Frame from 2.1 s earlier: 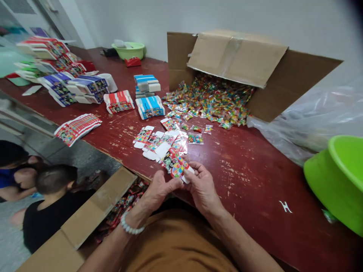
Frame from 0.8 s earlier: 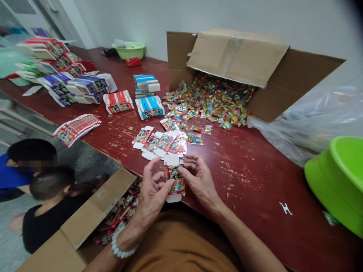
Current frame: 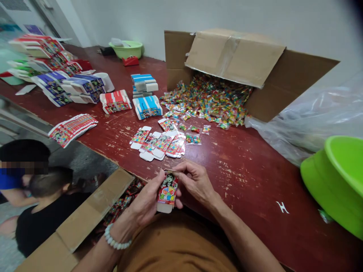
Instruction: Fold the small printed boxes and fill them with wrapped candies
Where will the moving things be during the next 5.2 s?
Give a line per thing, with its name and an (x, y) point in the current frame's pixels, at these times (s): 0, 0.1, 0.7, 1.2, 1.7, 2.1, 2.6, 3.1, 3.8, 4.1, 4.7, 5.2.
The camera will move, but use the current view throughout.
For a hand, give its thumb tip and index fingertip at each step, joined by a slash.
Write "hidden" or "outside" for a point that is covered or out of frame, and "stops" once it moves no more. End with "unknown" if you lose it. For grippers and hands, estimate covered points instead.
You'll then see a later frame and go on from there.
small red printed box: (168, 190) (167, 191) (167, 189) (156, 214) (157, 198) (162, 195) (161, 199) (158, 197) hidden hidden hidden hidden
small red printed box: (164, 142) (164, 142) (164, 142) (164, 142) (164, 142) (164, 142) (164, 142) (164, 142) (164, 142) (164, 142) (172, 145) (177, 169)
colorful wrapped candy: (197, 140) (197, 140) (197, 140) (197, 141) (171, 168) hidden hidden hidden hidden hidden hidden hidden
left hand: (167, 169)/(176, 179) (167, 168)/(178, 184) (166, 169)/(176, 169) (156, 217)/(154, 210) (166, 197)/(166, 186) (163, 177)/(171, 177) (161, 170)/(170, 170) (161, 170)/(173, 168) (162, 154)/(150, 144) (165, 147)/(155, 139) (169, 155)/(161, 140) (178, 167)/(187, 171)
right hand: (174, 172)/(174, 175) (174, 171)/(173, 175) (174, 175)/(169, 182) (193, 143)/(197, 138) (176, 162)/(178, 155) (173, 169)/(169, 167) (167, 183)/(164, 186) (162, 189)/(162, 188) (176, 137)/(181, 131) (177, 136)/(179, 131) (184, 135)/(181, 133) (184, 144)/(182, 146)

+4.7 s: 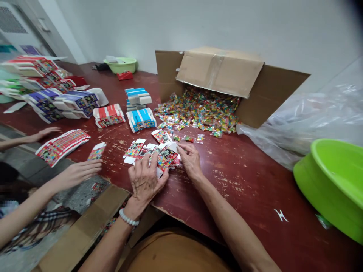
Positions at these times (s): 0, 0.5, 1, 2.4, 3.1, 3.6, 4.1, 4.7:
small red printed box: (167, 158) (171, 184) (166, 182) (163, 193) (162, 198) (173, 219) (164, 229) (134, 246)
left hand: (164, 168)/(156, 153) (172, 183)/(182, 185) (177, 184)/(176, 181) (159, 171)/(173, 188) (158, 178)/(169, 170) (167, 198)/(179, 183) (160, 212)/(171, 195) (135, 259)/(140, 247)
right hand: (178, 147)/(175, 145) (177, 158)/(176, 160) (172, 171)/(171, 171) (165, 175)/(167, 174) (166, 179)/(169, 182) (176, 199)/(177, 200) (167, 214)/(164, 210) (184, 153)/(188, 150)

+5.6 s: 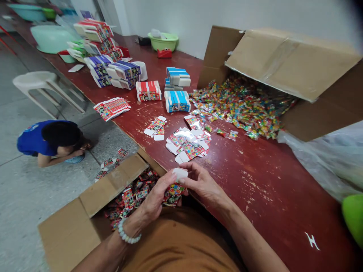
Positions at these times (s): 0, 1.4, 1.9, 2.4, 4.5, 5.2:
small red printed box: (174, 190) (160, 195) hidden hidden hidden hidden
small red printed box: hidden hidden hidden hidden (189, 181) (186, 191)
left hand: (178, 173)/(185, 177) (163, 177)/(171, 169) unknown
right hand: (178, 179)/(179, 168) (166, 186)/(162, 185) (164, 193)/(158, 188) (162, 189)/(156, 185) (204, 180)/(205, 172) (196, 180)/(191, 171)

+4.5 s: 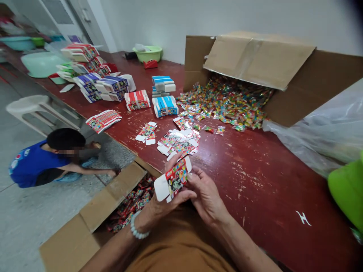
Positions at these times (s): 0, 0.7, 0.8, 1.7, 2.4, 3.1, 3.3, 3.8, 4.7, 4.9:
small red printed box: (176, 178) (171, 186) (172, 192) (164, 192) (169, 190) (172, 188) (176, 188) (175, 182) (176, 191) (177, 195)
left hand: (190, 197)/(179, 163) (177, 192)/(182, 173) (173, 193)/(185, 176) (160, 171)/(186, 183) (167, 170)/(187, 186) (172, 167)/(187, 191) (175, 170)/(189, 196) (187, 188)/(188, 196) (170, 173)/(191, 210) (170, 177)/(194, 212)
right hand: (188, 174)/(192, 168) (178, 174)/(172, 167) (175, 176)/(171, 171) (174, 179)/(167, 171) (178, 175)/(173, 170) (184, 175)/(181, 171) (185, 178)/(186, 173) (186, 177)/(184, 176) (183, 179)/(186, 175) (183, 180)/(186, 174)

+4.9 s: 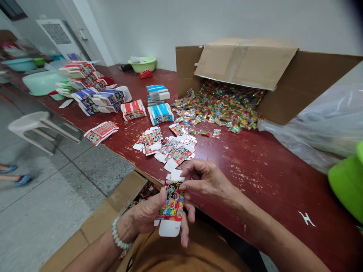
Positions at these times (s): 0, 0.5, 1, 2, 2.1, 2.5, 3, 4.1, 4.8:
small red printed box: (172, 204) (175, 201) (176, 200) (178, 208) (179, 209) (182, 216) (186, 215) (193, 231) (191, 202)
left hand: (165, 187)/(191, 221) (170, 199)/(192, 224) (180, 227)/(191, 213) (189, 236)/(191, 220) (189, 239)/(191, 225) (189, 244)/(190, 243) (198, 245)/(196, 239) (199, 256)/(220, 249) (204, 216)/(205, 216)
right hand: (178, 188)/(182, 182) (183, 187)/(183, 186) (185, 186)/(183, 176) (190, 195)/(181, 192) (190, 196)/(181, 195) (190, 207)/(186, 202) (196, 208)/(188, 204) (196, 217)/(191, 208) (192, 194)/(186, 175)

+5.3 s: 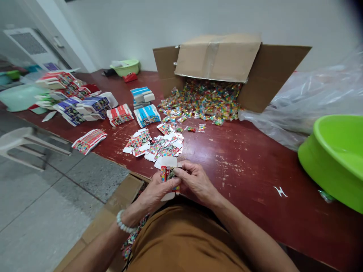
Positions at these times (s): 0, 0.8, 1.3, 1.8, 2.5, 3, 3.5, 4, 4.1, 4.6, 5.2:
small red printed box: (170, 178) (169, 184) (164, 187) (165, 183) (165, 181) (159, 211) (159, 188) (156, 191) (157, 192) (155, 189) (156, 189)
colorful wrapped candy: (201, 128) (201, 128) (201, 128) (201, 128) (201, 128) (188, 143) (164, 170) hidden hidden hidden hidden
left hand: (184, 180)/(182, 180) (167, 173)/(166, 173) (164, 165)/(172, 166) (163, 165)/(175, 168) (163, 163)/(173, 167) (157, 207)/(157, 203) (163, 192)/(166, 183) (154, 173)/(165, 181) (153, 174)/(164, 180) (153, 171)/(165, 175) (155, 167)/(167, 176)
right hand: (176, 170)/(174, 176) (169, 170)/(172, 169) (168, 172)/(169, 173) (168, 167)/(170, 169) (164, 171)/(163, 173) (202, 131)/(201, 130) (165, 167)/(165, 168) (160, 173)/(159, 165) (160, 174)/(159, 167) (157, 175)/(158, 175) (157, 177)/(159, 180)

